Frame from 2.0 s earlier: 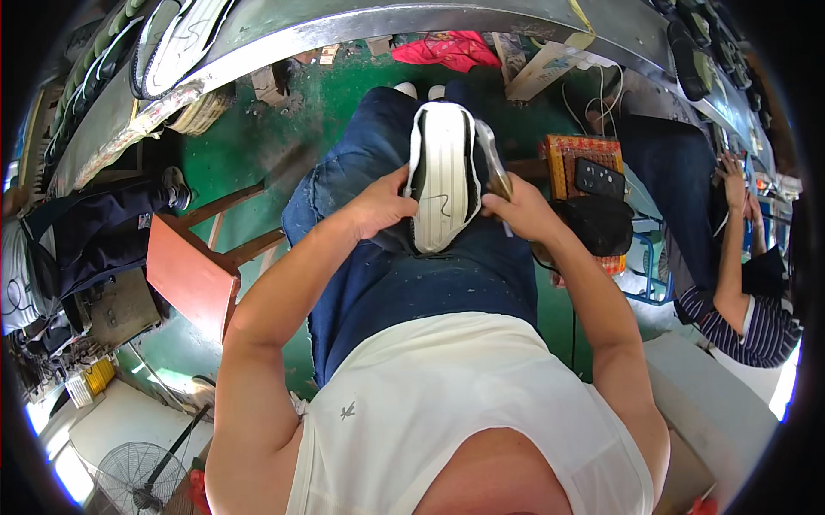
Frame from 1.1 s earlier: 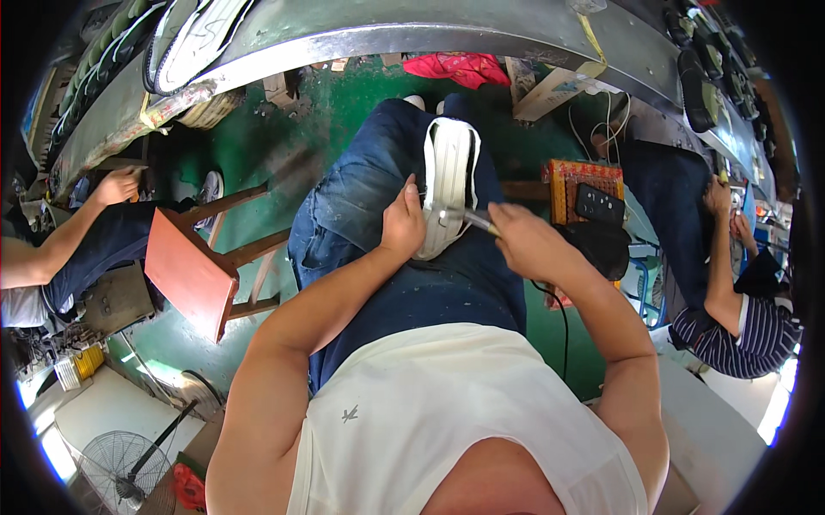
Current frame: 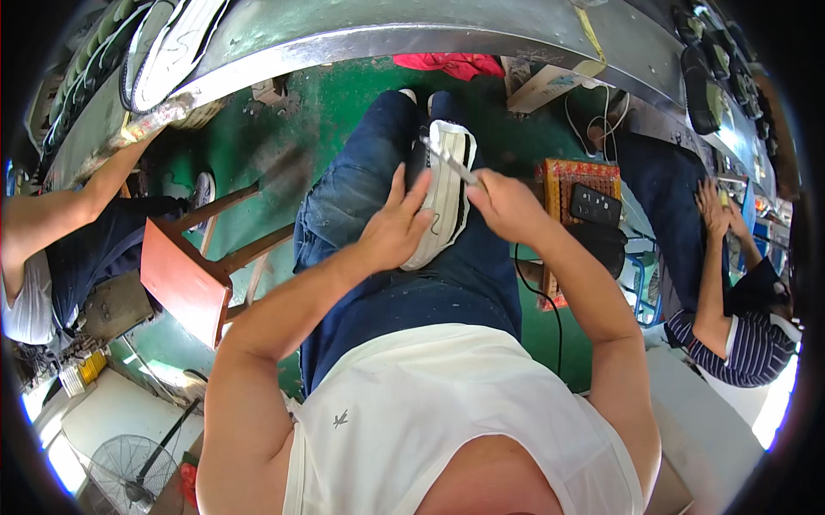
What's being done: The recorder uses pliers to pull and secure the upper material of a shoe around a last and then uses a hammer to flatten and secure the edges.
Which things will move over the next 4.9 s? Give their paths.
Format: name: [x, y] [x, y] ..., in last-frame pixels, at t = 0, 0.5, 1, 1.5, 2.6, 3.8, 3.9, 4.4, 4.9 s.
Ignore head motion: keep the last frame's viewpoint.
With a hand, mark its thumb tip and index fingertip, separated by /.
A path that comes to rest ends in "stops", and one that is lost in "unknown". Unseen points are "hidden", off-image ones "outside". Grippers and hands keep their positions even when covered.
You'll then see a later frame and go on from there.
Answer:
black leather shoe on a green last: [438, 193] [439, 200] [437, 186] [417, 190] [428, 202] [435, 209] [435, 210] [431, 208] [426, 211]
metal lasting pliers with hammer head: [458, 167] [459, 233] [445, 229] [515, 216] [448, 207] [481, 169] [486, 167] [491, 216] [445, 222]
left hand: [431, 223]/[430, 180] [425, 243]/[401, 188] [412, 244]/[397, 182] [463, 134]/[442, 119] [412, 166]/[430, 167] [453, 181]/[445, 173] [452, 187]/[444, 173] [450, 179]/[448, 173] [439, 183]/[437, 177]
right hand: [470, 188]/[481, 188] [466, 242]/[478, 242] [457, 251]/[465, 246] [508, 243]/[504, 237] [445, 235]/[455, 235] [482, 187]/[491, 210] [488, 188]/[491, 207] [495, 242]/[497, 240] [473, 247]/[476, 230]

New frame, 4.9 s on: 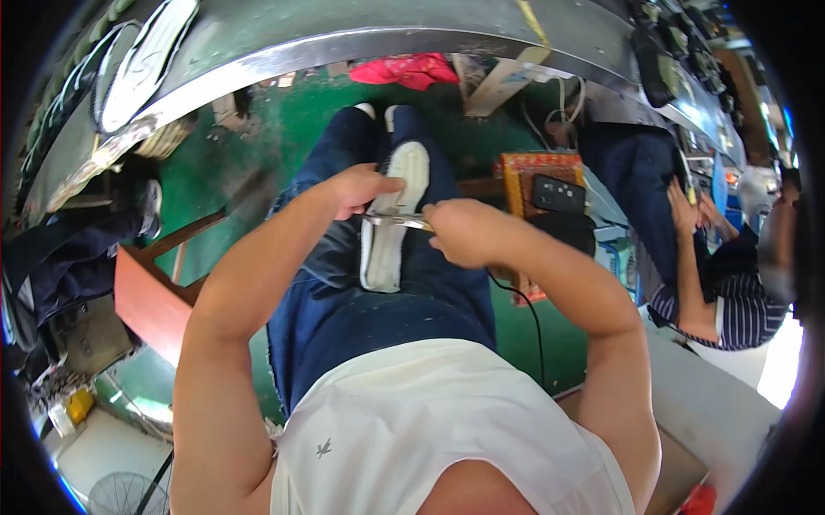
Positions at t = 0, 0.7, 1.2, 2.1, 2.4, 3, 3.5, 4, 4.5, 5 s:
black leather shoe on a green last: [392, 216] [395, 214] [398, 212] [403, 212] [409, 213] [400, 210] [373, 150] [368, 186] [396, 227] [391, 233]
metal lasting pliers with hammer head: [407, 221] [407, 228] [417, 234] [420, 277] [429, 277] [452, 234] [439, 275] stops
left hand: [402, 186]/[402, 182] [408, 188]/[403, 183] [397, 200]/[392, 172] [399, 221]/[384, 185] [397, 236]/[377, 191] [397, 195]/[372, 176] [317, 126]/[386, 130] [321, 161]/[373, 154] [353, 178]/[405, 189] [346, 190]/[378, 184]
right hand: [440, 246]/[441, 229] [444, 243]/[448, 238] [442, 249]/[444, 234] [451, 295]/[452, 282] [454, 289]/[462, 279] [447, 256]/[456, 265] [455, 225]/[455, 199] [393, 144]/[394, 96] [421, 197]/[410, 186] [396, 272]/[402, 226]

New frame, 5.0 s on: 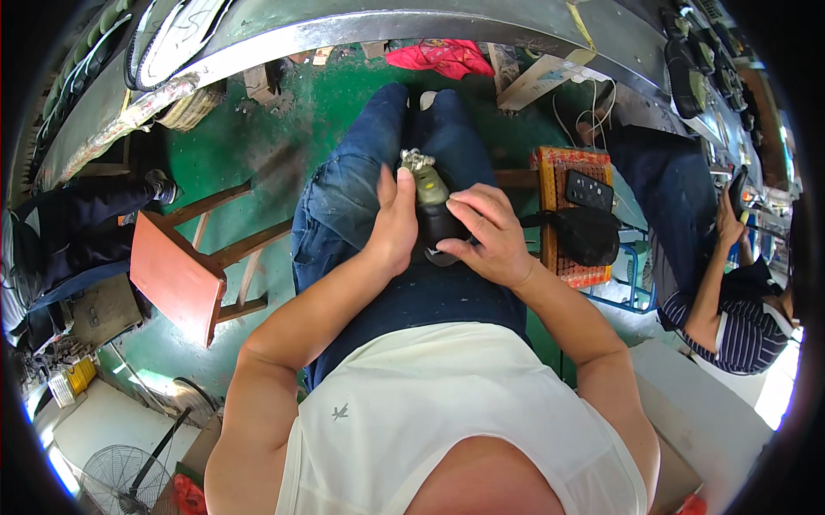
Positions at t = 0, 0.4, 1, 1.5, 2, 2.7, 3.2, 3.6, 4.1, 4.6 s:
black leather shoe on a green last: [434, 210] [436, 208] [431, 177] [433, 165] [432, 168] [441, 192] [438, 193] [429, 188] [432, 190] [492, 85]
left hand: [390, 165]/[418, 163] [415, 153]/[446, 163] [428, 182]/[409, 129] [435, 201]/[438, 121] [440, 205]/[410, 116] [438, 224]/[448, 191] [396, 154]/[412, 136] [391, 147]/[404, 131] [396, 147]/[407, 136] [352, 88]/[355, 71]
right hand: [441, 248]/[451, 202] [438, 218]/[426, 178] [440, 178]/[430, 146] [451, 177]/[438, 115] [478, 165]/[470, 163] [456, 205]/[456, 180] [449, 192]/[426, 158] [434, 181]/[417, 164] [435, 241]/[436, 153] [516, 164]/[525, 25]

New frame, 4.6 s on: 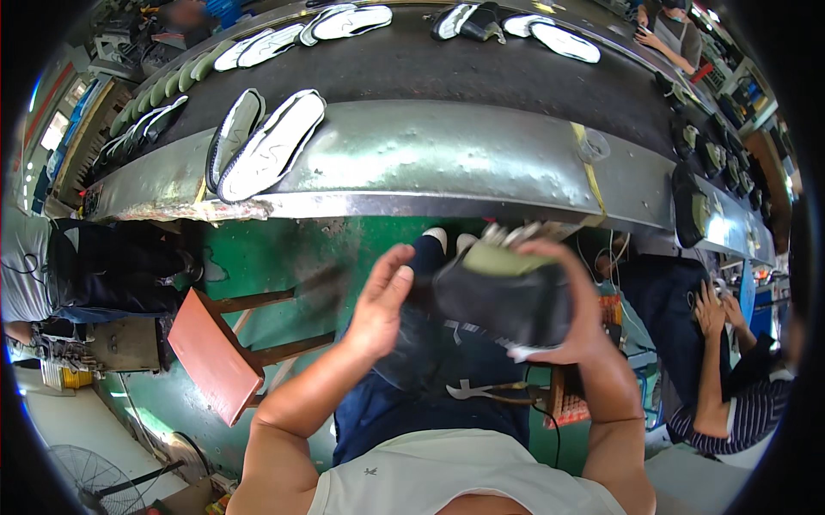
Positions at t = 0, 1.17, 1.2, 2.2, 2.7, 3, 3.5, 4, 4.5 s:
black leather shoe on a green last: [505, 291] [494, 66] stops
metal lasting pliers with hammer head: [490, 391] [490, 391] [490, 391] [490, 391] [487, 397] [510, 391] [465, 349] [482, 316] [466, 327]
black leather shoe on a green last: [353, 21] [353, 21] [353, 21] [389, 205] [446, 365] [447, 340] [424, 348] [430, 343] [432, 339]
left hand: [404, 271]/[406, 247] [340, 33]/[307, 19] [337, 31]/[304, 15] [375, 255]/[374, 230] [502, 358]/[494, 322] [484, 294]/[487, 278] [409, 306]/[413, 277] [421, 305]/[428, 281] [427, 305]/[426, 278]
right hand: [513, 353]/[535, 244] [479, 111]/[490, 110] [478, 110]/[489, 109] [500, 203]/[504, 192] [498, 414]/[499, 389] [518, 422]/[520, 400] [468, 381]/[464, 372] [481, 342]/[471, 337] [464, 339]/[463, 346]

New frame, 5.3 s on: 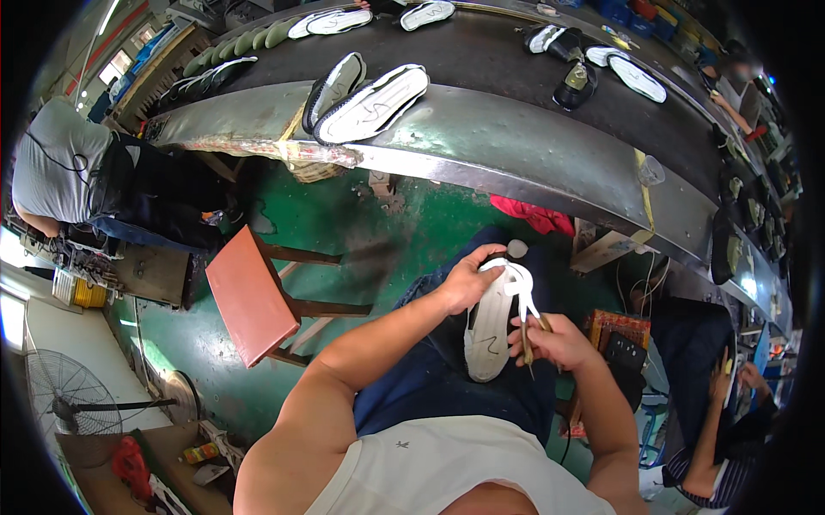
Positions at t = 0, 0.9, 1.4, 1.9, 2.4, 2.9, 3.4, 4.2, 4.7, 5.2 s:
metal lasting pliers with hammer head: [526, 306] [521, 364] [517, 389] [517, 389] [517, 389] [517, 389] [517, 389] [533, 396] [527, 356] [504, 352]
black leather shoe on a green last: [490, 319] [505, 346] [523, 326] [514, 311] [509, 310] [506, 304] [508, 286] [506, 328] [510, 333] [506, 323]
left hand: [504, 266]/[507, 249] [497, 302]/[499, 293] [517, 303]/[523, 279] [516, 351]/[511, 297] [513, 354]/[505, 310] [512, 345]/[502, 296] [500, 316]/[494, 256] [492, 312]/[499, 312] [486, 361]/[498, 321] [478, 305]/[488, 310]
right hand: [531, 324]/[517, 329] [518, 339]/[495, 340] [533, 326]/[513, 336] [525, 321]/[531, 301] [522, 311]/[511, 283] [515, 299]/[507, 277] [509, 313]/[512, 255] [544, 420]/[538, 399] [542, 380]/[539, 358] [512, 375]/[519, 365]

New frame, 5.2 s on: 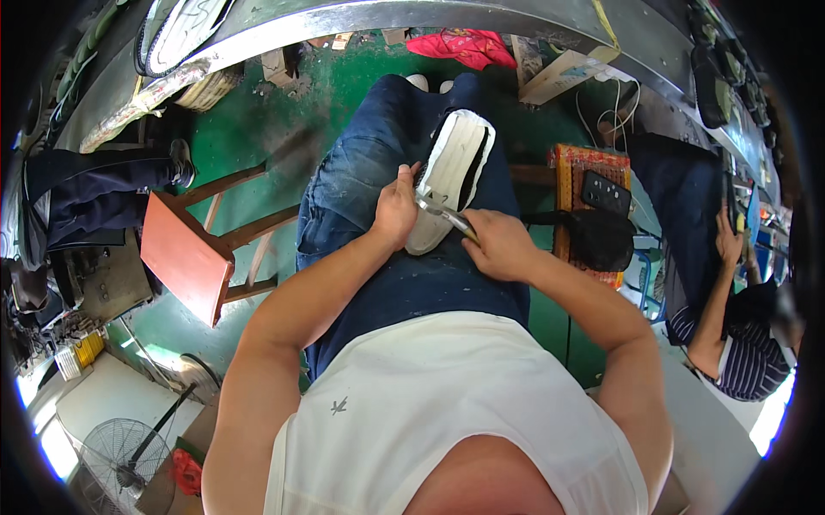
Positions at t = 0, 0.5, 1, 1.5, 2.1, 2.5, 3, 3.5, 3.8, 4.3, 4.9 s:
metal lasting pliers with hammer head: [451, 218] [480, 176] [484, 154] [468, 180] [447, 205] [525, 202] [485, 198] [482, 195] [497, 182] [465, 184] [470, 186]
black leather shoe on a green last: [447, 180] [454, 179] [457, 183] [435, 184] [439, 181] [419, 124] [447, 188] [450, 185] [459, 187] [444, 180] [448, 179]
left hand: [404, 168]/[423, 169] [431, 184]/[434, 153] [448, 196]/[459, 161] [417, 210]/[398, 177] [431, 230]/[406, 176] [414, 128]/[389, 85] [435, 189]/[441, 144] [437, 163]/[419, 173] [448, 162]/[434, 170] [436, 153]/[431, 145] [450, 150]/[447, 140]
right hand: [469, 244]/[475, 230] [494, 198]/[495, 182] [490, 176]/[501, 172] [477, 212]/[487, 215] [455, 222]/[470, 231] [533, 204]/[515, 215] [490, 232]/[494, 233] [493, 227]/[496, 225] [500, 207]/[512, 220] [464, 209]/[477, 211] [466, 211]/[472, 221]

